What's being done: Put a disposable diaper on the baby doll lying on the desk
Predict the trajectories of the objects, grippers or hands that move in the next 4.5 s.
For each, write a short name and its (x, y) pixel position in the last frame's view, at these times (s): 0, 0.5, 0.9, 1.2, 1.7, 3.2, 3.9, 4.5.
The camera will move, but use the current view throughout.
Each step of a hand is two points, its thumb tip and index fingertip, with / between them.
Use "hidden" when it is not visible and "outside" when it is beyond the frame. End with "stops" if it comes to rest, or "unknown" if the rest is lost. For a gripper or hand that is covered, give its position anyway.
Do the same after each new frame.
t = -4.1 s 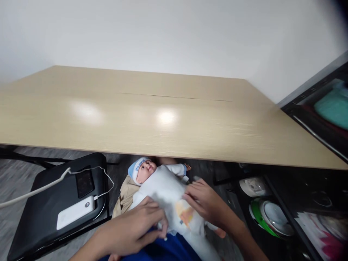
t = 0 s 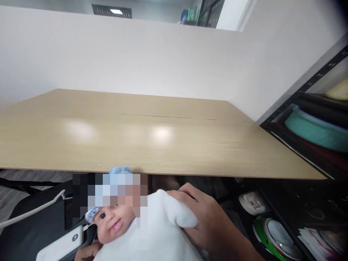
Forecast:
baby doll in white outfit and blue cap: (155, 245) (160, 247) (166, 244) (163, 186) (164, 152) (161, 110) stops
white disposable diaper with orange print: (175, 198) (175, 198) (175, 198) (175, 198) (175, 198) (175, 198) (175, 198) (170, 215)
right hand: (181, 215)/(166, 199) (197, 225)/(180, 199) (212, 223)/(198, 181) (193, 162)/(192, 146) (185, 143)/(185, 138) (179, 114)/(181, 107) (179, 234)/(172, 207) (175, 209)/(173, 205)

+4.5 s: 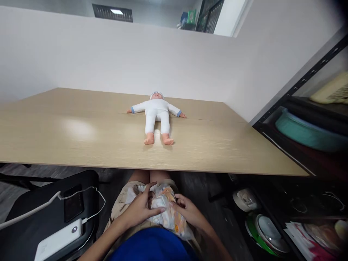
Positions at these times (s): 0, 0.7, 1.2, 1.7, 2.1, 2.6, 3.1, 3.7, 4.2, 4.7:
baby doll in white outfit and blue cap: (157, 109) (157, 109) (157, 109) (157, 109) (157, 109) (157, 109) (157, 109) (156, 99) (165, 99) (153, 98)
white disposable diaper with orange print: (165, 207) (155, 228) (153, 216) (158, 182) (157, 165) (155, 161) (154, 160) (156, 153) (158, 137) hidden
left hand: (163, 209)/(159, 183) (141, 251)/(143, 252) (148, 215)/(151, 211) (152, 169)/(151, 180) (154, 171)/(156, 173) (137, 144)/(148, 140) (153, 137)/(168, 133) (165, 112)/(173, 108) (163, 102)/(169, 96) (161, 107)/(166, 99)

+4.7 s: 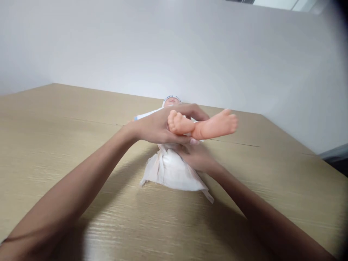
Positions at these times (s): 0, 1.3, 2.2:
baby doll in white outfit and blue cap: (173, 115) (177, 127) (179, 118)
white disposable diaper with orange print: hidden (175, 168) (178, 138)
left hand: (196, 143)/(207, 126) (150, 171)/(165, 166) (169, 122)/(165, 130)

